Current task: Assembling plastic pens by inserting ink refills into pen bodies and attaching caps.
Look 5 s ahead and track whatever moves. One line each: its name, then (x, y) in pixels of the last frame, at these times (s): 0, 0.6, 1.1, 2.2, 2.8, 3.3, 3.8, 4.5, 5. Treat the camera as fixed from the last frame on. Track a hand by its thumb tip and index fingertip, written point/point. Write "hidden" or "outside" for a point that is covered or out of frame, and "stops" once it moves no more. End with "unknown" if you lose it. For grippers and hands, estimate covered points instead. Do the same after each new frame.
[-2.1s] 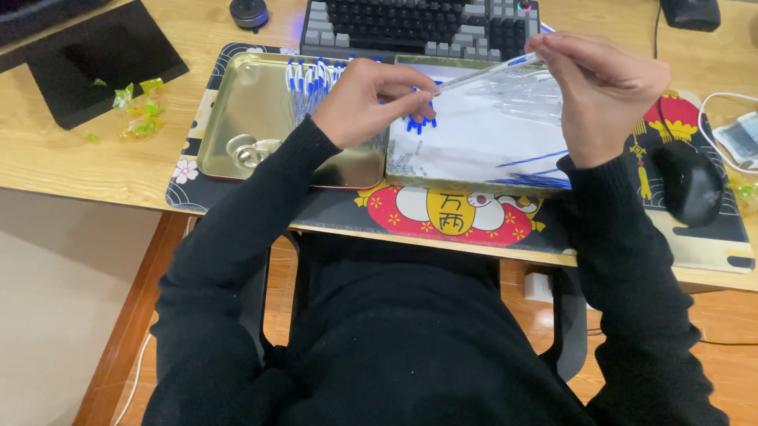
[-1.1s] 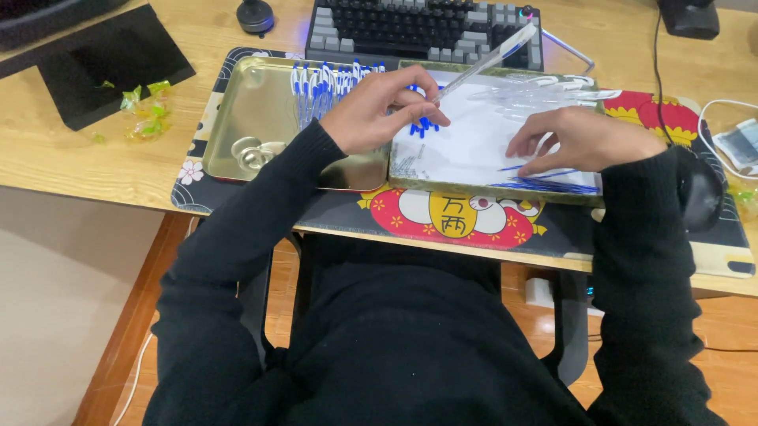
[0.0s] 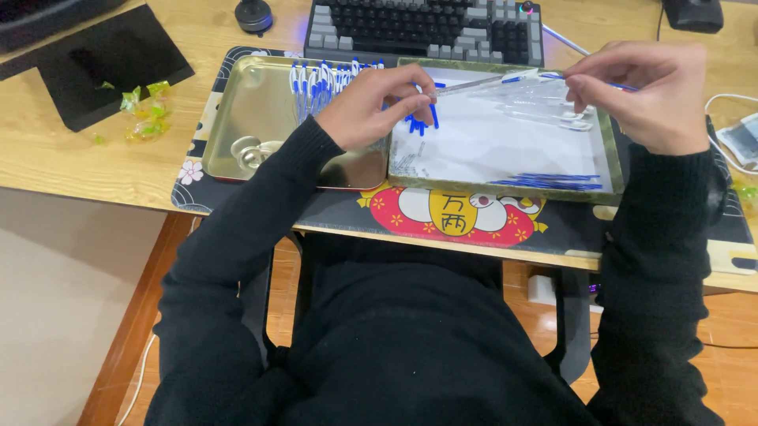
clear pen barrel with white clip: (486, 83) (494, 85) (483, 101) (436, 45) (443, 44) (445, 40) (447, 41) (452, 44) (457, 46)
thin blue ink refill: (592, 82) (586, 86) (538, 104) (435, 46) (443, 44) (445, 41) (447, 41) (449, 49) (452, 51)
blue plastic pen cap: (435, 116) (435, 116) (435, 116) (435, 116) (435, 116) (432, 113) (444, 109) (469, 127) (483, 140)
left hand: (426, 101)/(431, 101) (424, 99)/(429, 99) (421, 104)/(423, 103) (419, 92)/(420, 80) (420, 92)/(423, 80) (422, 93)/(425, 83) stops
right hand: (566, 76)/(567, 77) (565, 82)/(568, 82) (522, 109)/(524, 105) (455, 140)/(439, 127) (450, 147)/(434, 120) (449, 151)/(430, 120) (453, 147)/(441, 126) (472, 138)/(458, 128) (473, 148)/(474, 138)

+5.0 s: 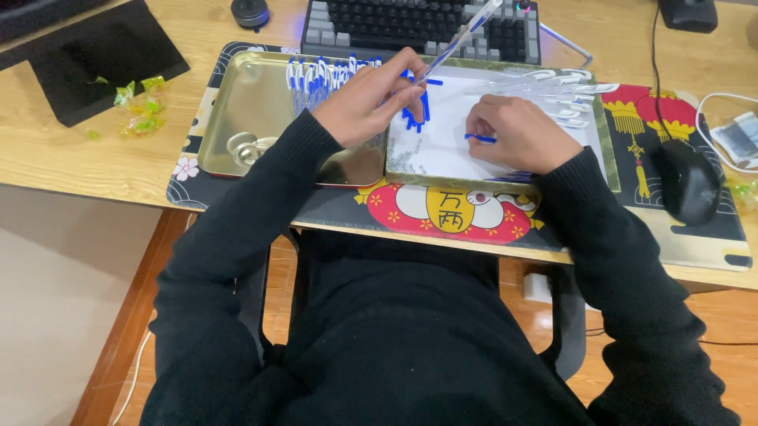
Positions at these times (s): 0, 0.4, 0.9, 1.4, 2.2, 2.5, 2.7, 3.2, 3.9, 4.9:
clear pen barrel with white clip: (456, 44) (460, 46) (476, 81) (476, 80) (478, 112) (482, 92) (482, 73) (478, 98) (473, 106) (461, 123)
thin blue ink refill: (451, 49) (454, 52) (470, 83) (470, 82) (472, 112) (475, 94) (475, 75) (472, 99) (467, 106) (455, 122)
blue plastic pen cap: (481, 138) (521, 76) (562, 51) (552, 70) (545, 63) (542, 60) (540, 58) hidden hidden hidden
left hand: (424, 99)/(425, 84) (421, 97)/(424, 87) (423, 109)/(428, 104) (421, 106)/(428, 103) (427, 113)/(435, 123) (427, 104)/(434, 110) (423, 95)/(429, 98) (428, 118)/(433, 114) (427, 114)/(436, 103) (424, 121)/(434, 114)
right hand: (470, 146)/(472, 136) (511, 78)/(506, 72) (547, 45)/(545, 40) (532, 72)/(532, 62) (502, 97)/(485, 63) (539, 74)/(497, 52) (557, 55)/(506, 52) (521, 83)/(488, 89) (513, 107)/(483, 116) (488, 127)/(458, 131)

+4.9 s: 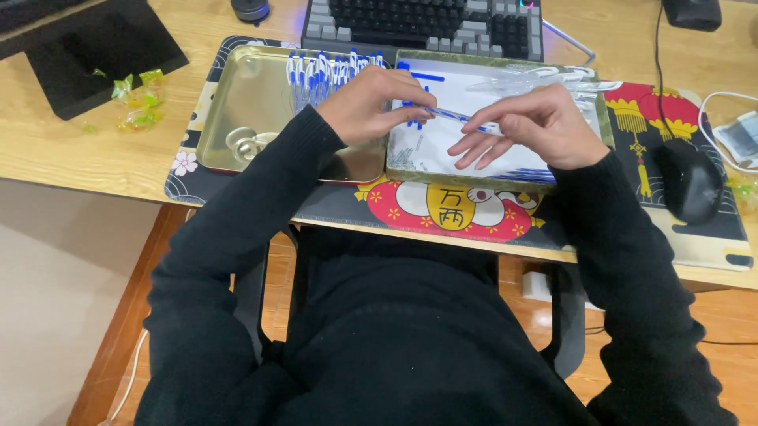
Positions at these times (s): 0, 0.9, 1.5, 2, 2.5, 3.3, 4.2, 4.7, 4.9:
clear pen barrel with white clip: (464, 118) (464, 116) (472, 73) (366, 97) (366, 97) (366, 97) hidden hidden hidden
thin blue ink refill: (458, 117) (458, 115) (467, 75) hidden hidden hidden hidden hidden hidden
clear pen barrel with white clip: hidden hidden hidden hidden hidden hidden (549, 127) (545, 127) (523, 108)
left hand: (426, 117)/(436, 110) (427, 118)/(436, 117) (429, 102)/(432, 107) (379, 83)/(363, 20) (387, 108)/(370, 57) (379, 89)/(355, 93) (380, 69)/(365, 85) (382, 61)/(367, 77) (399, 63)/(390, 62)
right hand: (492, 123)/(461, 127) (500, 118)/(453, 118) (485, 111)/(468, 57) (475, 108)/(477, 51) (490, 121)/(485, 106) (543, 172)/(540, 176) (545, 131)/(549, 120) (544, 131)/(549, 120) (515, 115)/(519, 108)

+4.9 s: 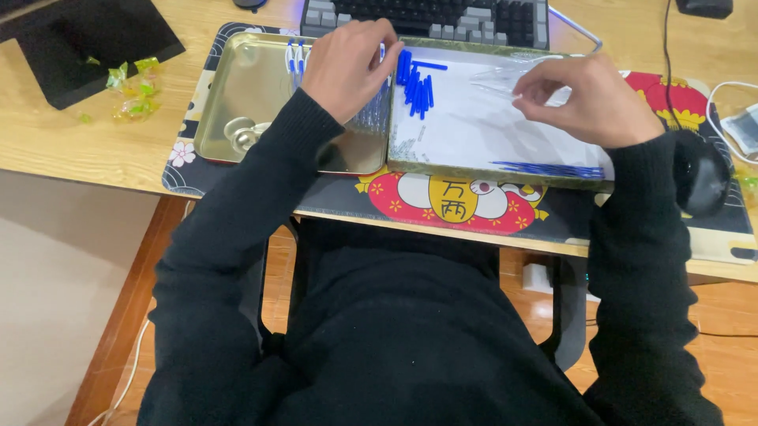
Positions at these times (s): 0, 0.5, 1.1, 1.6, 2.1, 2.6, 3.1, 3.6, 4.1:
clear pen barrel with white clip: (527, 98) (473, 94) (438, 2) stops
left hand: (399, 51)/(390, 50) (423, 93)/(429, 80) (384, 26)/(388, 14) (385, 26)/(388, 16) (386, 28)/(390, 15) stops
right hand: (519, 106)/(522, 98) (462, 110)/(464, 84) (441, 146)/(427, 133) (437, 149)/(420, 137) (436, 150)/(416, 137) (431, 152)/(416, 138) (431, 147)/(417, 128) (429, 149)/(416, 131) (431, 160)/(422, 155)

